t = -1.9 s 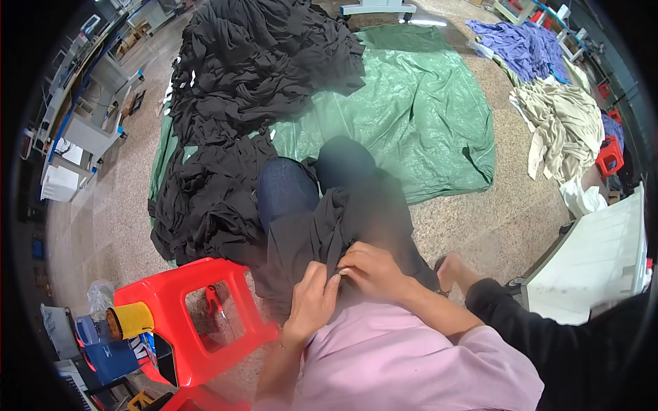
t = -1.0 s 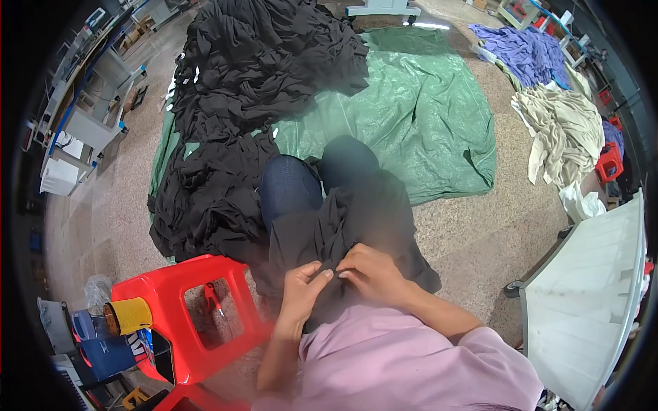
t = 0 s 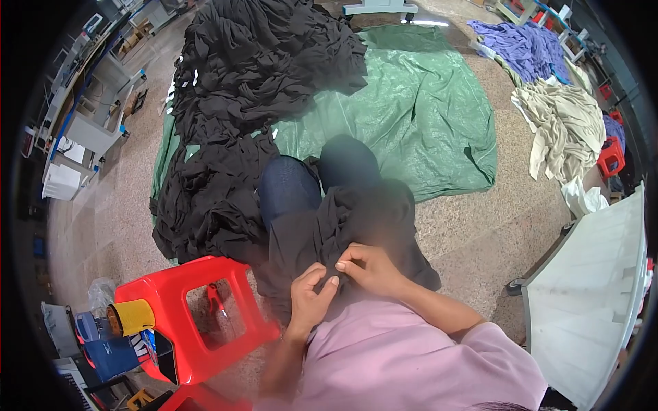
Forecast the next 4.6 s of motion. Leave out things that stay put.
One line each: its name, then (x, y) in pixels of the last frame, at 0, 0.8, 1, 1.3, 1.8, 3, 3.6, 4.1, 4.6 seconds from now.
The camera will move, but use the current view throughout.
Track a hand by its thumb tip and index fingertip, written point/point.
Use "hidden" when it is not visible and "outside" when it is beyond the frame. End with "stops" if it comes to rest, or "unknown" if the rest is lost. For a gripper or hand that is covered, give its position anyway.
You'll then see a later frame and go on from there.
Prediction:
black shirt: (339, 234) (345, 231) (346, 230) (345, 232) (344, 231) (343, 231) (487, 244) (436, 84) (313, 16)
left hand: (333, 277)/(328, 278) (329, 245)/(334, 243) (332, 250)/(336, 247) (321, 248)/(327, 244) (333, 260)/(335, 263) (337, 270)/(338, 269) (334, 319)/(346, 303) (307, 276)/(325, 244) unknown
right hand: (338, 266)/(341, 266) (347, 275)/(353, 265) (350, 274)/(353, 264) (355, 269)/(356, 262) (349, 273)/(349, 265) (343, 264)/(342, 257) (500, 164)/(484, 139) outside outside

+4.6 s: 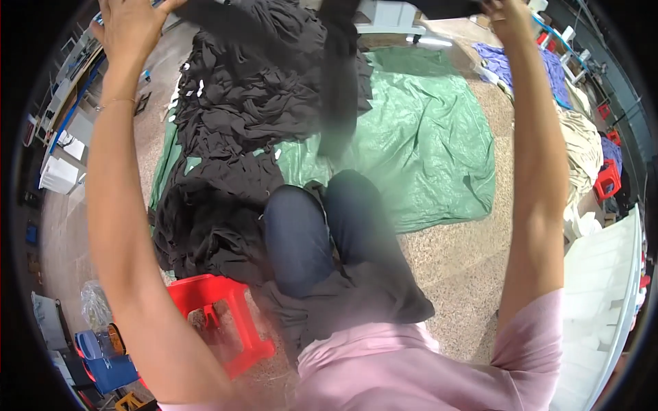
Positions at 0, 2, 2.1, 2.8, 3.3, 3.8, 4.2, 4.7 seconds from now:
black shirt: (350, 300) (345, 258) (346, 258) (358, 263) (352, 270) (352, 267) (352, 268) (357, 271)
right hand: outside (388, 230)/(386, 225) (389, 226)/(388, 221) (352, 294)/(354, 286) (355, 298)/(355, 292) (352, 288)/(354, 290) (347, 296)/(349, 291) (343, 322)/(343, 316)

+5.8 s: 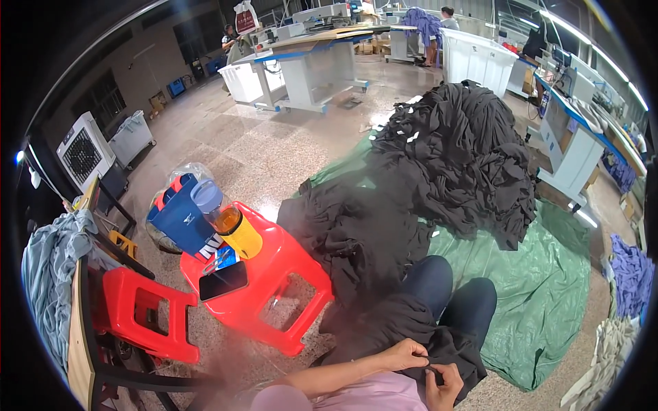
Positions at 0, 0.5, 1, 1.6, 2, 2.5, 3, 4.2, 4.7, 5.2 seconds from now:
black shirt: (406, 331) (408, 331) (398, 336) (408, 332) (427, 341) (436, 341) (388, 332) (379, 343) (424, 346) (489, 324)
left hand: (428, 362)/(424, 364) (429, 366)/(424, 361) (432, 365)/(428, 363) (425, 363)/(423, 365) (428, 356)/(415, 366) (428, 356)/(429, 357) (444, 356)/(436, 356) (438, 364)/(427, 365) (432, 374)/(446, 326) (421, 272)/(438, 266)
right hand: (431, 370)/(435, 366) (432, 370)/(433, 365) (439, 366)/(439, 364) (427, 370)/(431, 366) (407, 371)/(415, 366) (418, 373)/(425, 368) (445, 370)/(446, 366) (436, 379)/(442, 367) (446, 395)/(457, 383) (611, 293)/(612, 289)

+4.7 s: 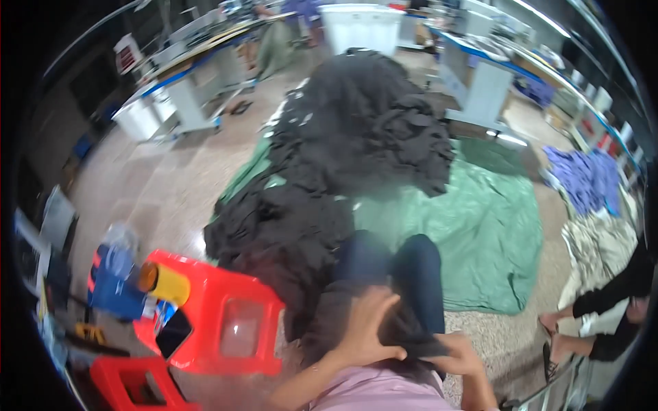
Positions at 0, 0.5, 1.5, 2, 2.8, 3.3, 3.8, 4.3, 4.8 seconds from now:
black shirt: (386, 327) (442, 286) hidden hidden hidden hidden hidden hidden hidden
black shirt: hidden hidden (291, 265) (308, 277) (407, 334) (363, 363) stops
left hand: (405, 351)/(398, 301) (347, 260)/(363, 246) (283, 259)/(262, 263) (289, 253)/(290, 246) (366, 354)/(370, 320) (317, 300)/(286, 295) (282, 255)/(253, 238) (304, 270)/(294, 260) (354, 262)/(355, 248)
right hand: (432, 363)/(438, 348) (571, 208)/(571, 204) (443, 288)/(440, 272) (335, 271)/(330, 211) (518, 280)/(521, 267) (496, 308)/(507, 294) (481, 302)/(488, 290) (494, 314)/(490, 314) (449, 309)/(465, 292)

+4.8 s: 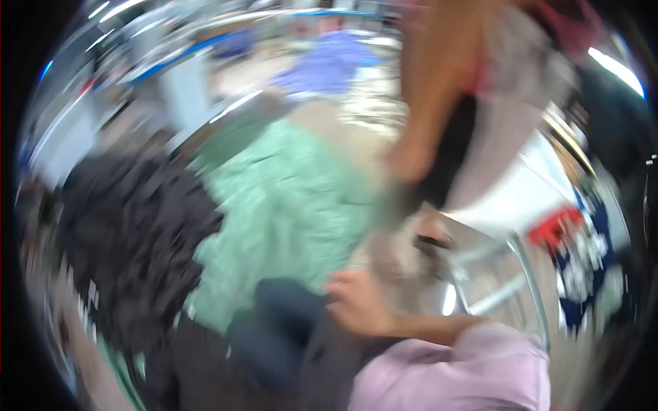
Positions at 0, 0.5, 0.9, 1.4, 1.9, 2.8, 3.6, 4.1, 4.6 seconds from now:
black shirt: hidden hidden hidden hidden (187, 398) (203, 399) outside hidden (300, 353)
left hand: (242, 370)/(228, 357) (337, 387)/(317, 362) (352, 372)/(337, 337) (333, 388)/(299, 366) (267, 406)/(255, 406) outside outside unknown
right hand: (335, 309)/(327, 288) (323, 381)/(306, 333) (357, 320)/(355, 297) (366, 270)/(360, 250) (338, 339)/(321, 321) (309, 346)/(295, 337) (329, 339)/(312, 324) outside (336, 283)/(324, 277)

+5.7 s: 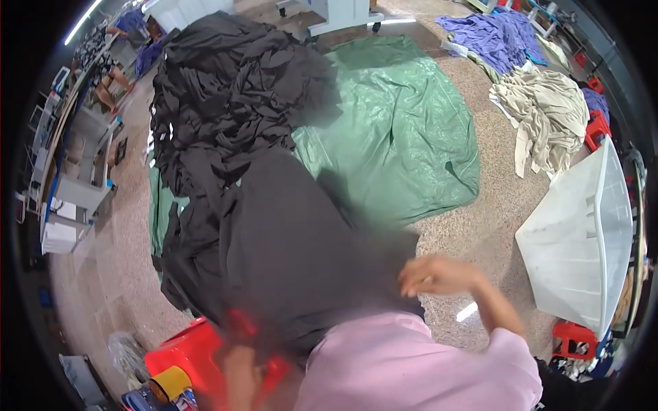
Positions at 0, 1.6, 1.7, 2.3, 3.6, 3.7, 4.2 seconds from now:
black shirt: (303, 262) (333, 255) (332, 257) (332, 252) (307, 247) (305, 247) (302, 249)
left hand: (255, 366)/(254, 359) (349, 248)/(340, 242) (349, 255)/(339, 250) (314, 239)/(332, 249) (317, 250)/(316, 252) (313, 251)/(313, 254) (309, 256)/(310, 260)
right hand: (413, 298)/(406, 291) (404, 213)/(402, 205) (406, 204)/(403, 194) (368, 158)/(363, 156) (328, 274)/(328, 266) (329, 279)/(329, 273) (330, 280)/(329, 272)

